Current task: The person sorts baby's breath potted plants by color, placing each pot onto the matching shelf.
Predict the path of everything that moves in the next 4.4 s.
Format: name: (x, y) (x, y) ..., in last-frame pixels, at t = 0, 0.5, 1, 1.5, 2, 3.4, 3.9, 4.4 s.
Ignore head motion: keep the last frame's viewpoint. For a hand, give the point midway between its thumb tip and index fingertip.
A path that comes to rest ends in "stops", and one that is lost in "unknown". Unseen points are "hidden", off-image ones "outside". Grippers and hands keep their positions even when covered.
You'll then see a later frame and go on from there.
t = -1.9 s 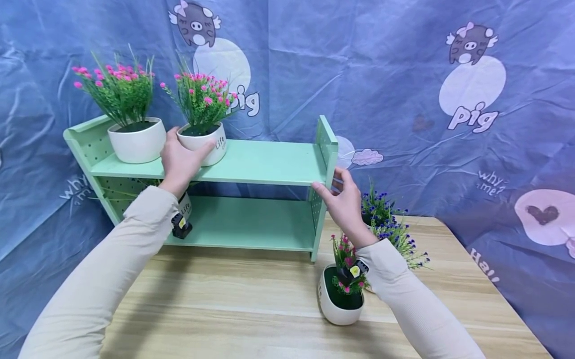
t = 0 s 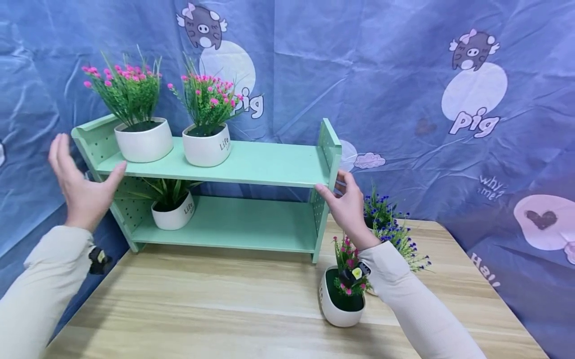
left hand: (96, 147) (104, 158) stops
right hand: (331, 177) (331, 177) (334, 178) (357, 205) (378, 255) (363, 301) (355, 304) (359, 301)

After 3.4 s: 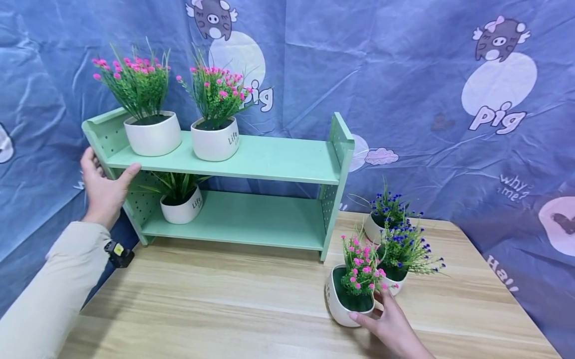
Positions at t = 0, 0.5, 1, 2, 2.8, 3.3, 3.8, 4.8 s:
white pot with pink flowers: (352, 286) (350, 285) (352, 285) (354, 282) (330, 233) (320, 196) (300, 150) (295, 125)
right hand: (373, 302) (364, 304) (369, 302) (369, 296) (343, 252) (331, 215) (314, 164) (304, 133)

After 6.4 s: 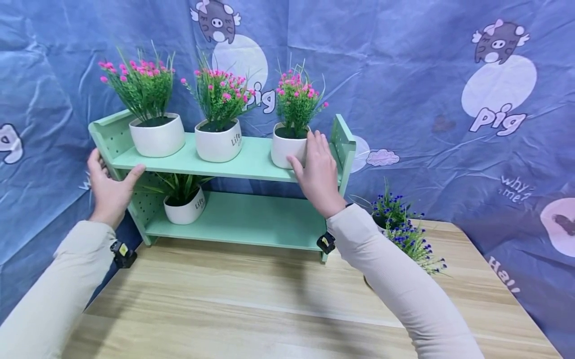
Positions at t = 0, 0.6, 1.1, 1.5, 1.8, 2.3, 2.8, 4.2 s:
right hand: (304, 142) (308, 133) (361, 149) (385, 193) (394, 239) (401, 268) (401, 278) (393, 293)

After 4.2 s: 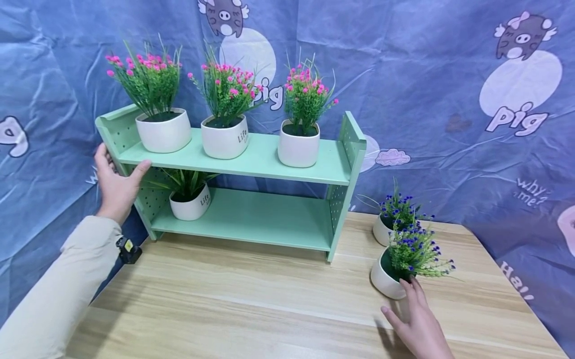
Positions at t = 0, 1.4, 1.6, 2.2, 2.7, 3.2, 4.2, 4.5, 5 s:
white pot with blue flowers: (400, 264) (396, 265) (396, 265) (399, 264) (398, 264) (390, 264) (349, 269) (328, 261) (303, 241)
right hand: (400, 296) (404, 284) (404, 282) (409, 282) (406, 278) (401, 280) (358, 286) (335, 275) (311, 255)

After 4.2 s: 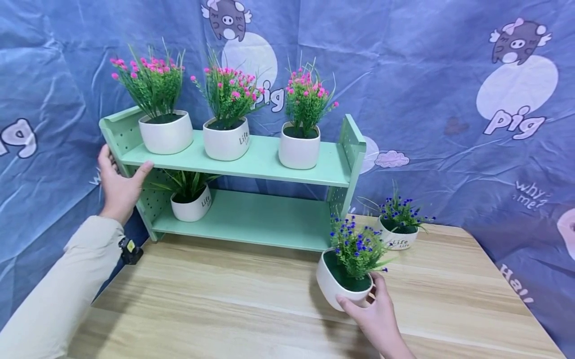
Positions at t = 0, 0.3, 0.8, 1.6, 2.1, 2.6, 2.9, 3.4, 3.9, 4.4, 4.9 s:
white pot with blue flowers: (349, 269) (328, 261) (303, 241) (286, 220) (279, 216) (278, 216) (278, 216) (276, 214) (266, 208) (253, 203) (249, 202)
right hand: (357, 287) (335, 276) (312, 256) (293, 233) (293, 230) (293, 231) (287, 239) (279, 246) (268, 237) (253, 232) (246, 229)

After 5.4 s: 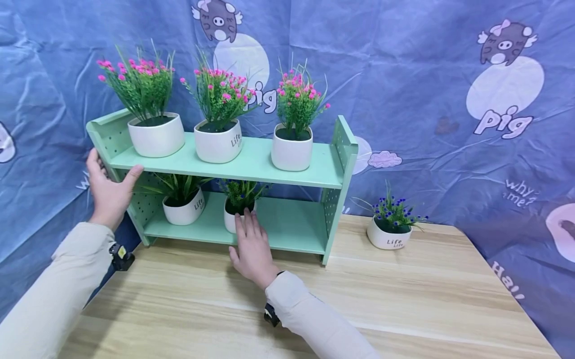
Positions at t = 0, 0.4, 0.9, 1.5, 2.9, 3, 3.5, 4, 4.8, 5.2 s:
white pot with blue flowers: (391, 224) (391, 224) (391, 224) (391, 224) (391, 224) (391, 224) (390, 225) (395, 230) (383, 238) (383, 238)
right hand: (236, 231) (236, 231) (236, 238) (263, 252) (414, 236) (412, 235) (406, 241) (403, 250) (407, 254) (410, 246)

